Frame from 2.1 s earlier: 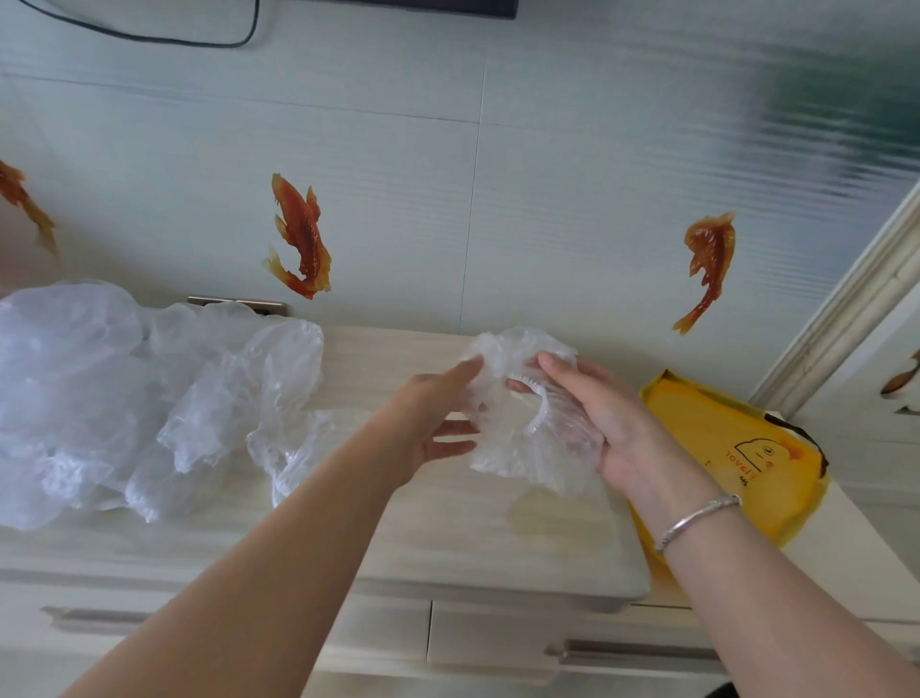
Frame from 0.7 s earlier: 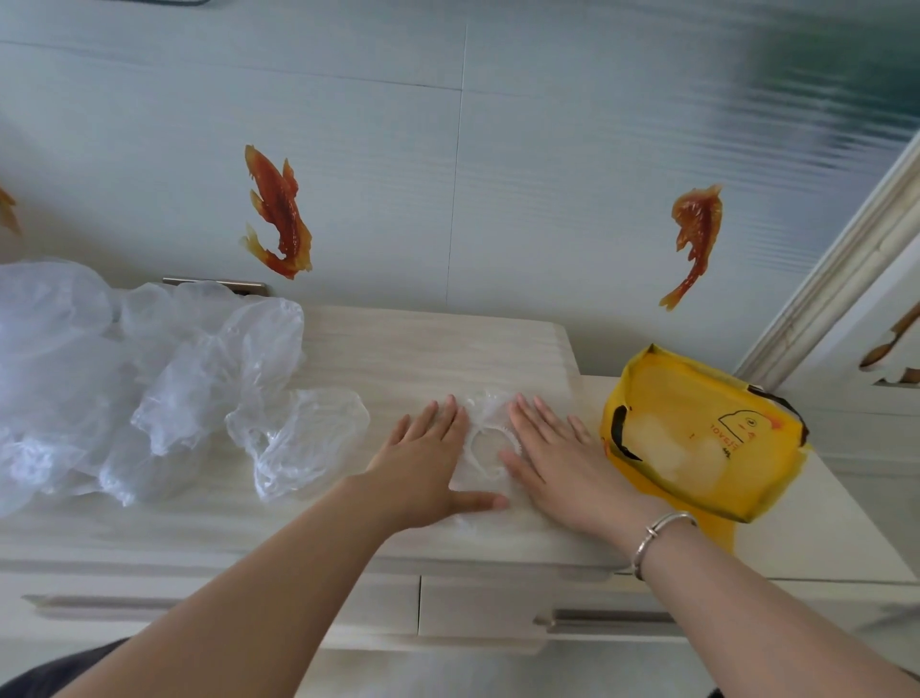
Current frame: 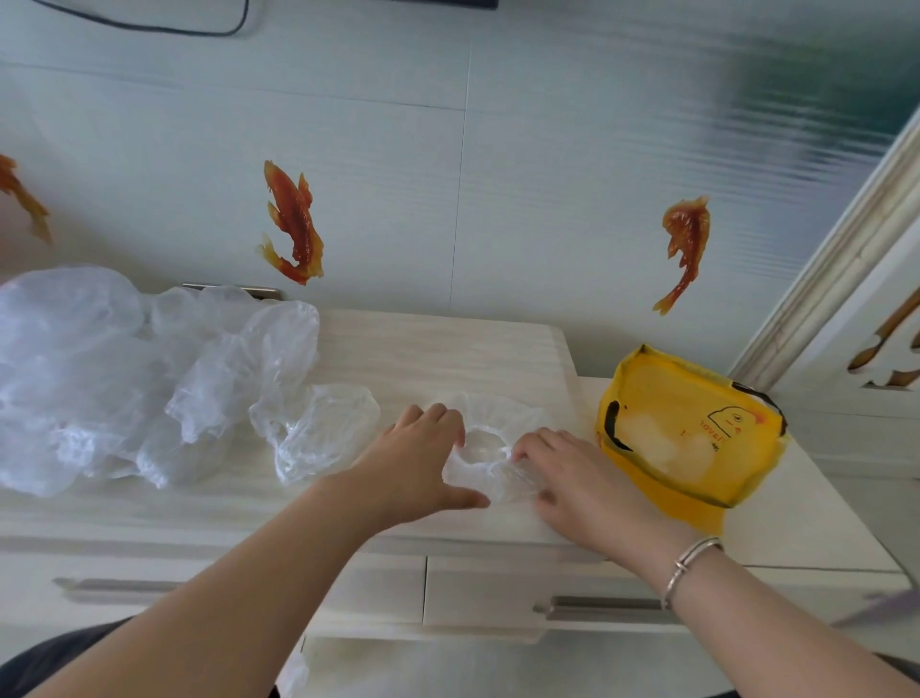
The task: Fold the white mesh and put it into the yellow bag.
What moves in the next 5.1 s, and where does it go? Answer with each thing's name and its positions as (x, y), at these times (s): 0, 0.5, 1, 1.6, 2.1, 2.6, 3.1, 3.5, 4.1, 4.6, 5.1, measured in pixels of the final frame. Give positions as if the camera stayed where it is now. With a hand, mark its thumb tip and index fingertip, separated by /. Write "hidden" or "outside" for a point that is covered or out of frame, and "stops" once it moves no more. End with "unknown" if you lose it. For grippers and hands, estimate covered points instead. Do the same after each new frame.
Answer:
white translucent mesh cover: (492, 450) (489, 428) (485, 428) (478, 436) (476, 430) (507, 432) (513, 420) (507, 421) stops
left hand: (495, 491)/(471, 433) (430, 405)/(429, 435) (417, 414)/(434, 382) (472, 437)/(476, 403) (447, 435)/(417, 417) (473, 474)/(484, 479) (497, 448)/(485, 448) (480, 443)/(479, 442) (471, 435)/(493, 426) (499, 456)/(496, 430) (484, 406)/(473, 421)
right hand: (537, 481)/(511, 457) (542, 404)/(541, 431) (533, 397)/(545, 407) (490, 419)/(488, 383) (516, 411)/(510, 378) (504, 486)/(488, 451) (526, 424)/(545, 452) (520, 428)/(547, 421) (505, 457)/(499, 416) (525, 435)/(510, 425) (518, 397)/(526, 410)

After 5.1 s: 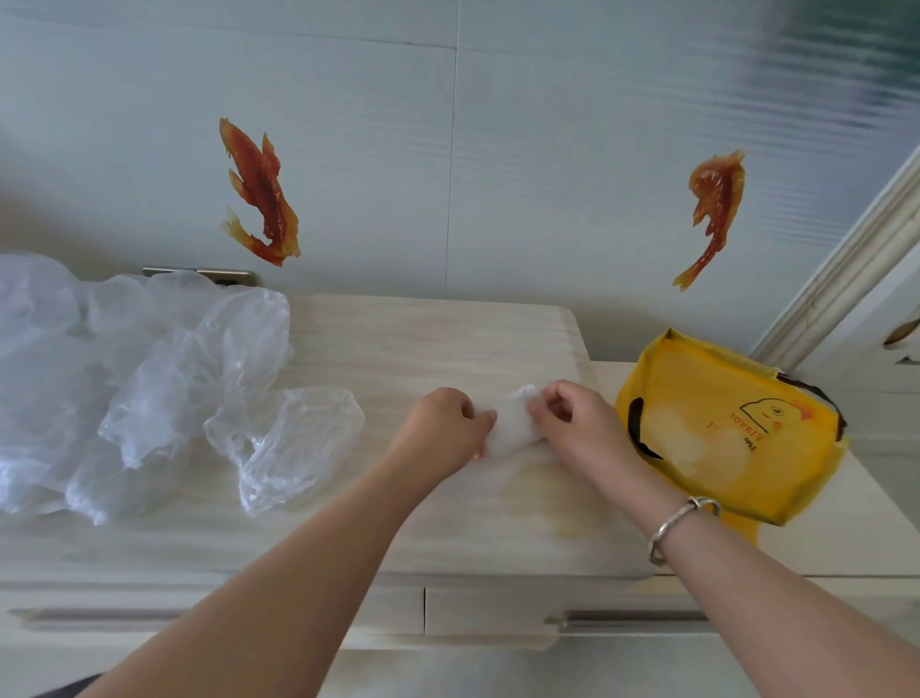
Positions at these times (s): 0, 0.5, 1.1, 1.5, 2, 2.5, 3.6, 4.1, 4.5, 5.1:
white translucent mesh cover: (512, 422) (515, 416) (605, 381) (679, 415) hidden hidden hidden hidden hidden hidden
white translucent mesh cover: (295, 445) (295, 445) (295, 445) (295, 445) (295, 445) (274, 448) (450, 383) (481, 368) (462, 371) (444, 409)
left hand: (487, 408)/(474, 427) (505, 428)/(491, 411) (527, 406)/(552, 404) (663, 430)/(662, 431) (631, 415)/(645, 427) (374, 406)/(383, 363) (394, 352)/(408, 368) (425, 343)/(417, 345) (393, 359)/(405, 357) (409, 309)/(415, 355)
right hand: (526, 396)/(535, 411) (525, 404)/(542, 391) (636, 385)/(638, 363) (702, 414)/(674, 412) (681, 421)/(672, 416) (541, 410)/(529, 421) (484, 373)/(484, 374) (510, 350)/(521, 351) (514, 330)/(508, 352) (487, 341)/(486, 361)

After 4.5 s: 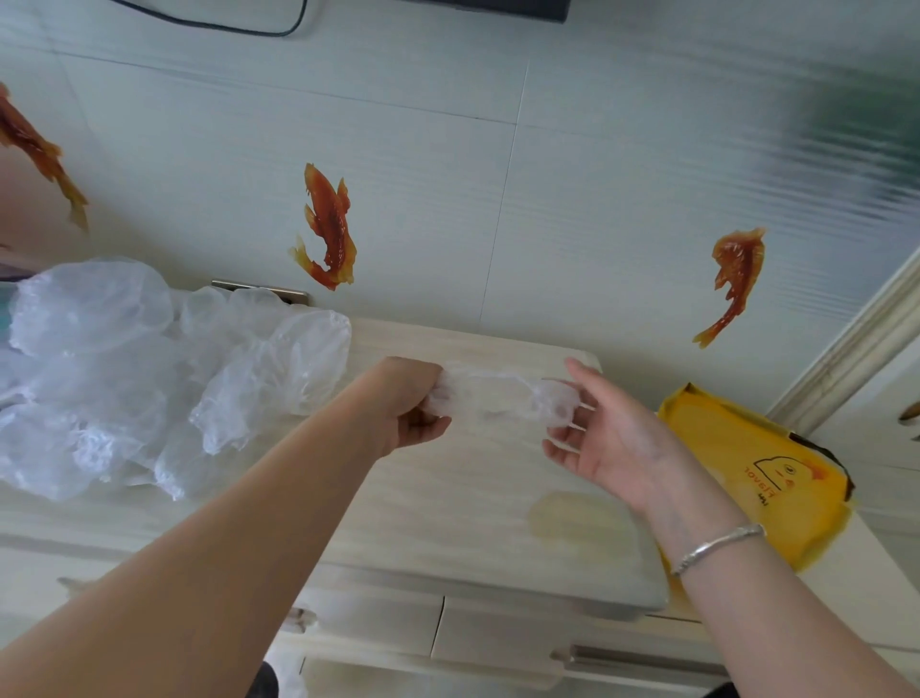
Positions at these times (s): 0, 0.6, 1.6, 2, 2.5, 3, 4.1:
white translucent mesh cover: (503, 399) (485, 431) (543, 398) (507, 402) (547, 408) (559, 384) (492, 474)
left hand: (445, 382)/(458, 381) (465, 340)/(466, 380) (512, 370)/(504, 391) (471, 346)/(486, 349) (465, 340)/(464, 379) (493, 370)/(485, 386) (449, 442)/(446, 389)
right hand: (553, 368)/(546, 386) (532, 374)/(527, 392) (595, 360)/(579, 370) (571, 350)/(530, 385) (591, 372)/(559, 377) (615, 363)/(579, 366) (537, 471)/(534, 455)

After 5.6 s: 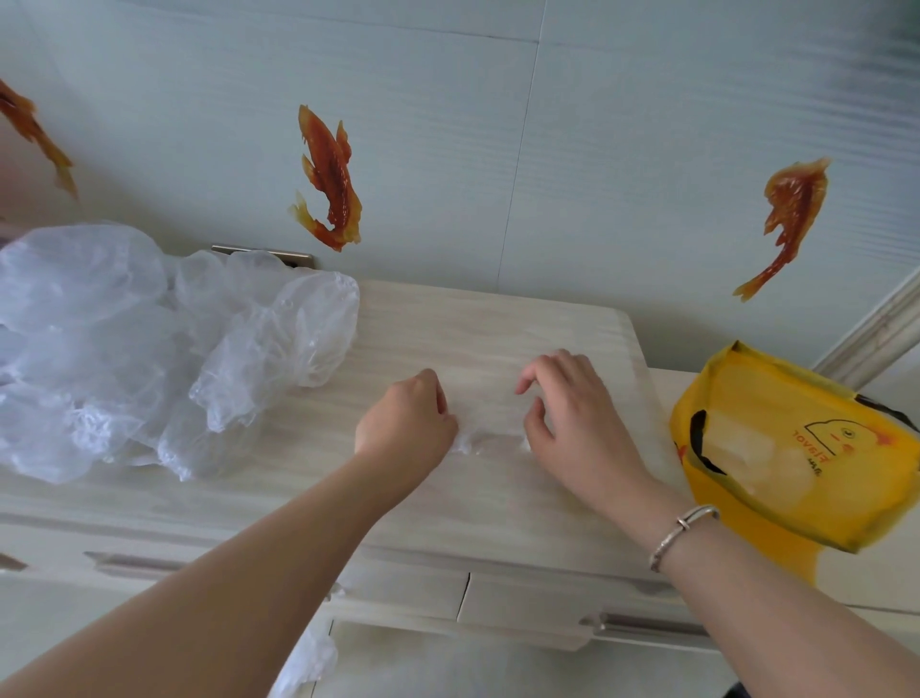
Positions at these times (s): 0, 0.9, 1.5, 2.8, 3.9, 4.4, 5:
white translucent mesh cover: (489, 429) (481, 436) (527, 444) (520, 425) stops
left hand: (443, 414)/(438, 408) (432, 426)/(457, 424) (457, 471)/(498, 448) (483, 429)/(482, 426) (497, 409)/(487, 432) (515, 428)/(513, 412) (485, 440)/(501, 421)
right hand: (540, 406)/(525, 393) (512, 444)/(507, 381) (544, 486)/(530, 462) (539, 431)/(530, 429) (537, 398)/(545, 405) (533, 401)/(531, 399) (531, 405)/(551, 388)

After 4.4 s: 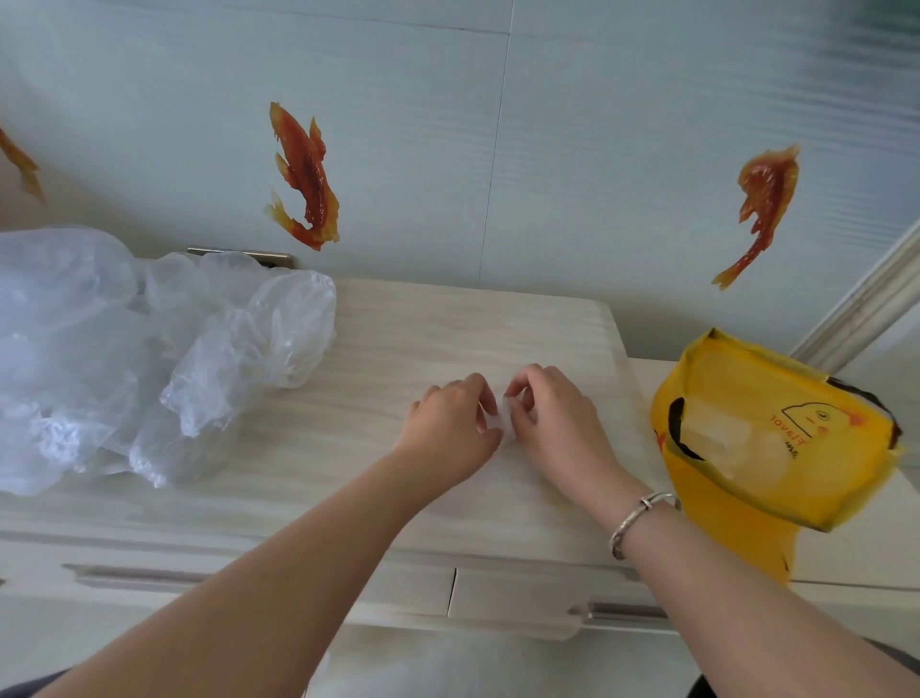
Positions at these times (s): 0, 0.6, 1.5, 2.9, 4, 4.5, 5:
white translucent mesh cover: (503, 420) (501, 416) (726, 366) (711, 428) hidden hidden hidden
white translucent mesh cover: (296, 322) (296, 322) (296, 322) (296, 322) (294, 322) (400, 376) (507, 392)
left hand: (496, 422)/(493, 406) (466, 435)/(482, 415) (684, 386)/(683, 401) (680, 409)/(693, 420) (295, 388)/(299, 377) (385, 330)/(373, 319) (475, 319)/(481, 331)
right hand: (514, 394)/(512, 392) (512, 398)/(531, 381) (765, 350)/(792, 338) (721, 460)/(698, 457) (369, 379)/(344, 377) (423, 346)/(396, 304) (574, 319)/(580, 331)

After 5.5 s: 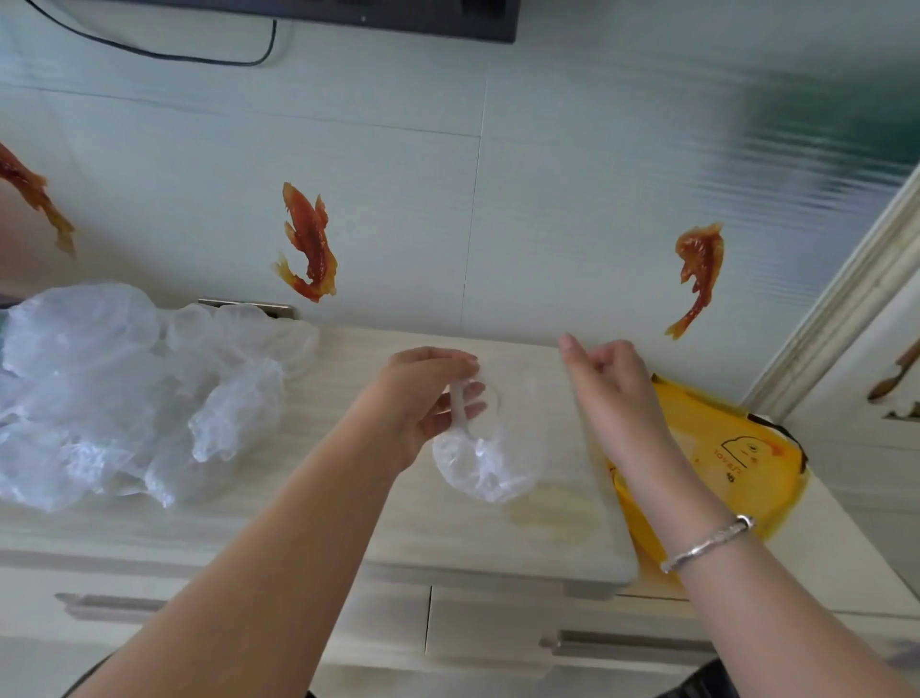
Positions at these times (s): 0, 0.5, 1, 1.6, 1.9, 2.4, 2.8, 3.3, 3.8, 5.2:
white translucent mesh cover: (489, 443) (520, 389) (517, 373) (505, 386) (504, 401) (528, 415) (517, 452) (482, 463) (492, 475) (487, 446)
left hand: (479, 369)/(479, 367) (466, 365)/(476, 359) (461, 367)/(466, 373) (450, 373)/(452, 353) (451, 391)/(496, 357) (460, 406)/(479, 383) (485, 382)/(478, 389) (428, 431)/(409, 420) (474, 481)/(468, 426) (436, 431)/(430, 450)
right hand: (555, 342)/(572, 378) (538, 368)/(526, 366) (560, 356)/(549, 348) (559, 399)/(566, 367) (552, 354)/(538, 384) (565, 357)/(568, 357) (523, 357)/(512, 374) (534, 430)/(537, 403) (502, 485)/(507, 425) (528, 420)/(538, 457)

